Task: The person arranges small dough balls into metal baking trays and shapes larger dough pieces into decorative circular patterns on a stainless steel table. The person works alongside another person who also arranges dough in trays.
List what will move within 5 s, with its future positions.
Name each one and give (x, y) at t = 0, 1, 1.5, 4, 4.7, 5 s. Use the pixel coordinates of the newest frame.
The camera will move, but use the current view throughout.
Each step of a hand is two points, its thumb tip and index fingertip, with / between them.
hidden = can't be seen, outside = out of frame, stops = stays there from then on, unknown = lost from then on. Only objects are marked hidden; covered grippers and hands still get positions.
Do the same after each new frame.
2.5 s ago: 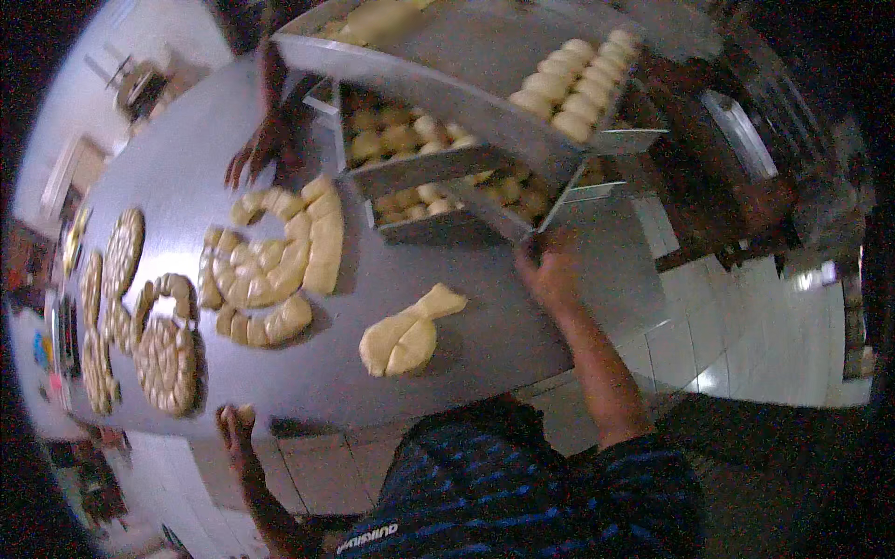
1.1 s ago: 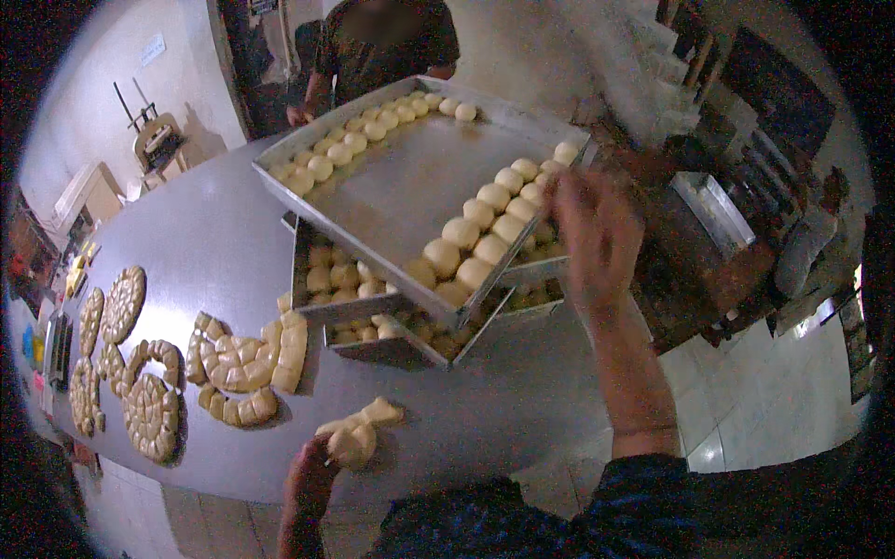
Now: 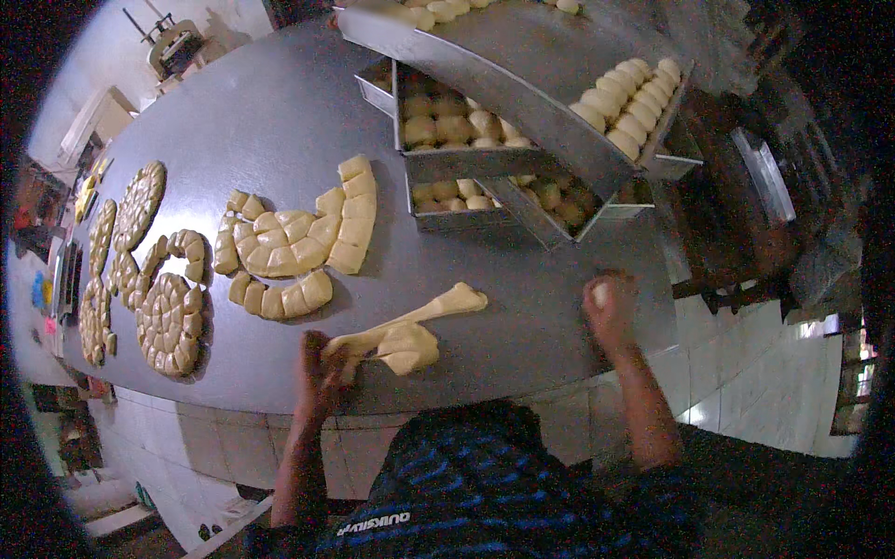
flat dough lump: (394, 344) (391, 330) (474, 333) (417, 343) (413, 364) (378, 350)
small dough ball: (601, 295) (693, 29) (717, 72) hidden hidden hidden
left hand: (344, 351)/(331, 345) (371, 341)/(332, 310) (477, 349)/(462, 319) (502, 358)/(496, 344) (415, 379)/(403, 349) (365, 352)/(350, 318)
right hand: (581, 283)/(589, 270) (685, 25)/(687, 20) (535, 323)/(514, 295) (528, 380)/(501, 318) (583, 258)/(595, 250) (607, 255)/(615, 251)

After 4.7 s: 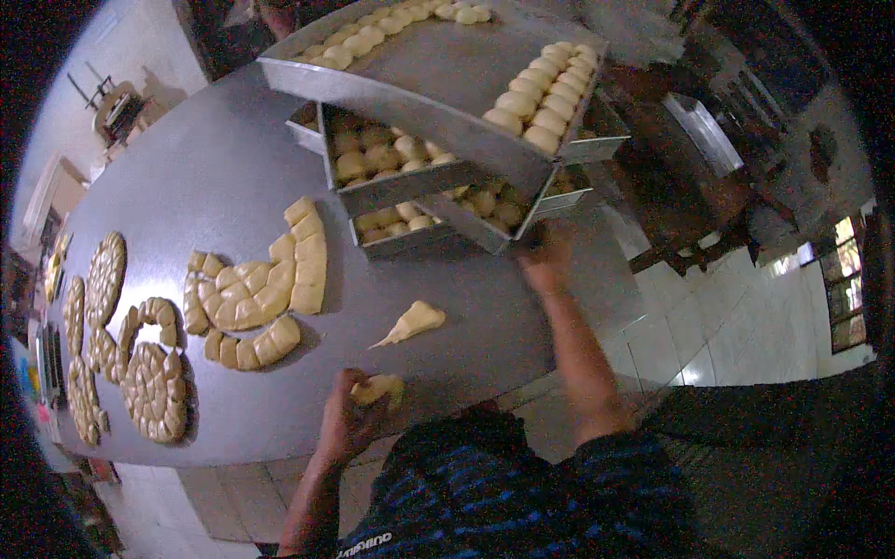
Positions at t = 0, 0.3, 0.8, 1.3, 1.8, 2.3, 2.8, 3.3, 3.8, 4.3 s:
flat dough lump: (378, 391) (338, 384) (467, 65) (514, 64) outside hidden hidden hidden hidden hidden
small dough ball: hidden hidden (575, 266) (656, 26) hidden hidden hidden hidden hidden hidden
small dough ball: hidden hidden hidden hidden hidden (551, 322) (537, 277) (558, 247) (583, 209) (443, 117)
small dough ball: hidden hidden hidden hidden hidden hidden (309, 399) (383, 368) (373, 377) (423, 345)
left hand: (388, 405)/(369, 380) (330, 390)/(310, 362) (486, 62)/(483, 40) (532, 63)/(537, 52) outside (221, 333)/(226, 319) (302, 415)/(287, 390) (364, 376)/(341, 377) (352, 380)/(334, 385) (394, 373)/(384, 356)
right hand: (522, 252)/(532, 241) (545, 243)/(553, 237) (566, 267)/(567, 252) (665, 33)/(668, 13) outside (556, 345)/(542, 318) (517, 282)/(527, 264) (507, 283)/(514, 271) (596, 204)/(579, 187) (523, 94)/(494, 90)

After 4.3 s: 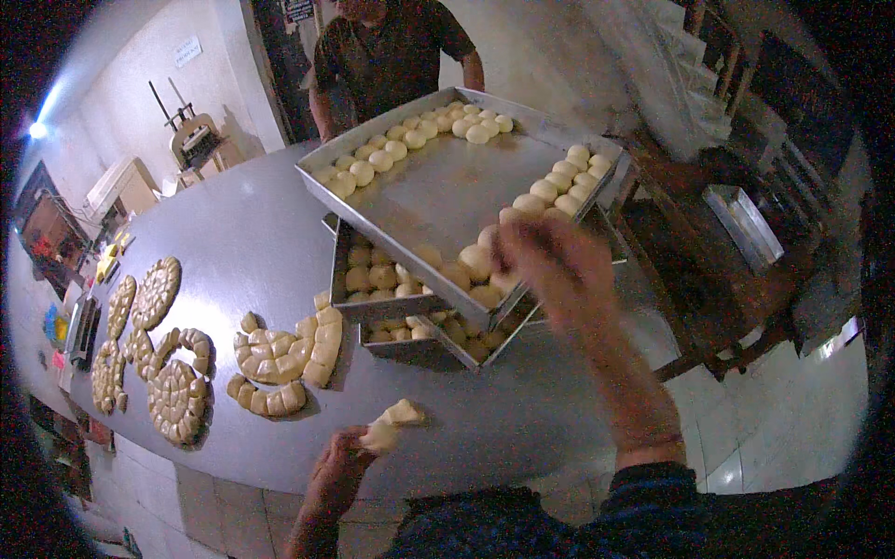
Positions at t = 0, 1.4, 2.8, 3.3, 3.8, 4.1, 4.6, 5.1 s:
tapered dough scrap: (403, 414) (391, 421) hidden hidden hidden (567, 116) hidden hidden
small dough ball: (376, 439) hidden (458, 237) stops
left hand: (375, 451)/(372, 435) (399, 432)/(390, 407) (327, 438)/(348, 434) (377, 444)/(389, 437) (431, 273)/(434, 256) (477, 252)/(466, 240) (201, 396)/(194, 386) (135, 423)/(135, 428)
right hand: (486, 248)/(469, 238) (538, 398)/(543, 376) (533, 384)/(542, 362) (521, 371)/(530, 360) (590, 376)/(592, 362) (566, 123)/(565, 105) (426, 405)/(419, 391) (176, 363)/(182, 358)

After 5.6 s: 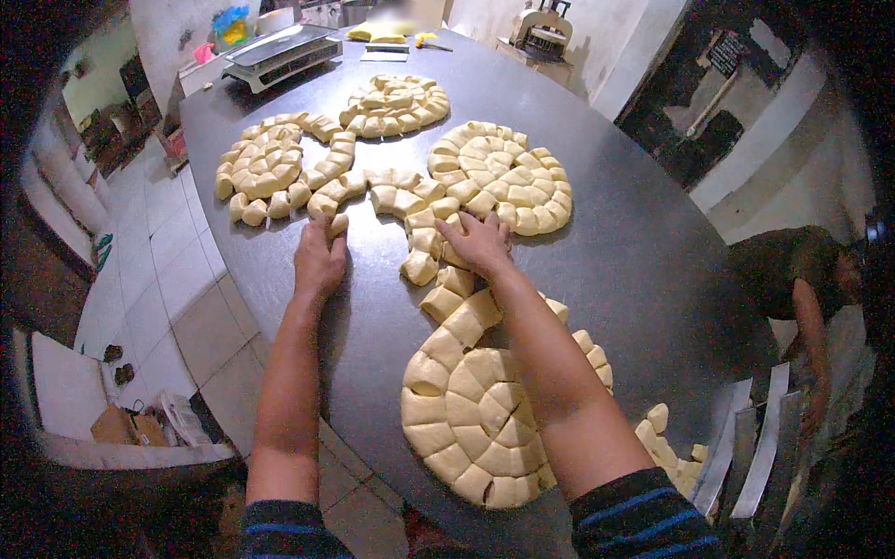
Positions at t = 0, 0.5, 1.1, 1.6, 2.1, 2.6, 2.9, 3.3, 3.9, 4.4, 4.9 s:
cluster of cut dough pieces: (424, 224) (428, 235) outside (660, 552) stops
small dough ball: hidden hidden hidden hidden outside outside outside (703, 546) (777, 490) hidden hidden
small dough ball: hidden hidden hidden (561, 502) (566, 532) (573, 530) (587, 528) (608, 544) outside outside outside
left hand: (347, 236)/(336, 222) (426, 257)/(420, 223) outside/(674, 536) (613, 543)/(612, 525) outside outside outside/(640, 554) outside/(680, 554) outside outside (581, 548)/(590, 530)
right hand: (439, 230)/(461, 211) (452, 210)/(453, 188) outside/(711, 547) outside outside outside outside outside (807, 497)/(809, 490) outside outside

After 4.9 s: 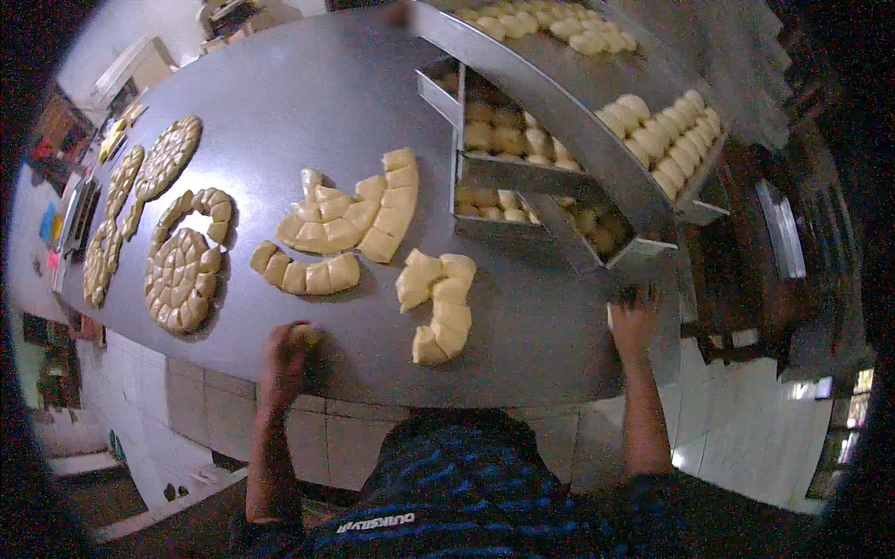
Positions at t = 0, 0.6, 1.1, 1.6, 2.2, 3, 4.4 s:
small dough ball: (613, 316) (608, 318) (723, 161) (634, 100) stops
small dough ball: hidden (382, 314) (341, 353) (483, 336) (552, 340) hidden hidden
left hand: (312, 341)/(308, 318) (397, 337)/(379, 298) (374, 335)/(357, 340) (436, 361)/(458, 340) (395, 378)/(398, 338) (401, 340)/(384, 300) (409, 294)/(399, 262)
right hand: (600, 301)/(609, 293) (591, 322)/(598, 309) (740, 168)/(739, 146) (576, 276)/(565, 240) (556, 320)/(569, 302) (614, 297)/(626, 287) (580, 278)/(592, 264)

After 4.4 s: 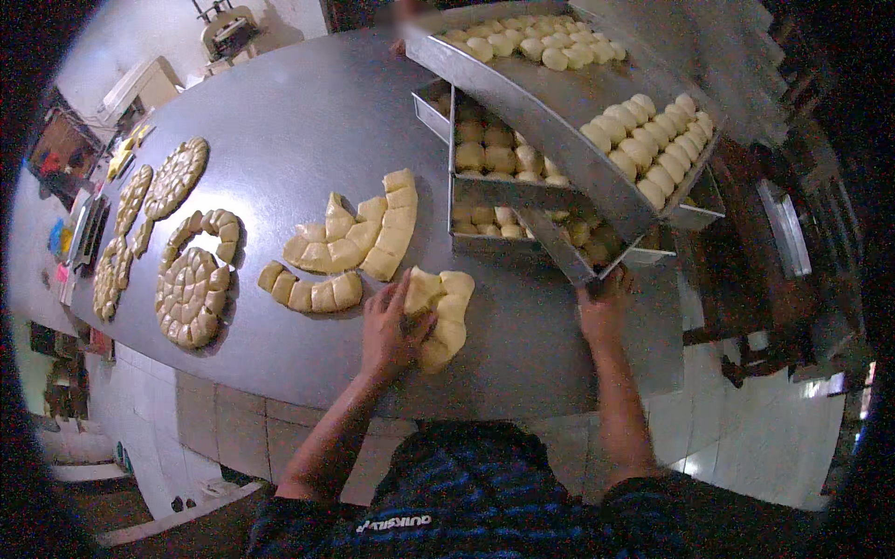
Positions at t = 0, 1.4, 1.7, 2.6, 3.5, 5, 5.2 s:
cluster of cut dough pieces: (439, 314) (447, 321) (447, 321) (447, 321) (447, 321) (438, 321) (410, 320)
small dough ball: hidden (727, 199) (664, 106) stops
small dough ball: (418, 295) (321, 353) (408, 344) (618, 330) hidden hidden hidden
small dough ball: hidden hidden hidden (303, 320) (378, 314) (617, 321) hidden
left hand: (416, 310)/(407, 279) (357, 338)/(344, 333) (429, 350)/(423, 336) (312, 320)/(311, 309) (385, 315)/(370, 292) (405, 379)/(401, 339) (324, 368)/(327, 356)
right hand: (583, 294)/(596, 280) (749, 202)/(748, 178) (711, 97)/(704, 91) (603, 312)/(615, 300) (627, 316)/(635, 299) (592, 315)/(606, 304) (574, 311)/(587, 305)

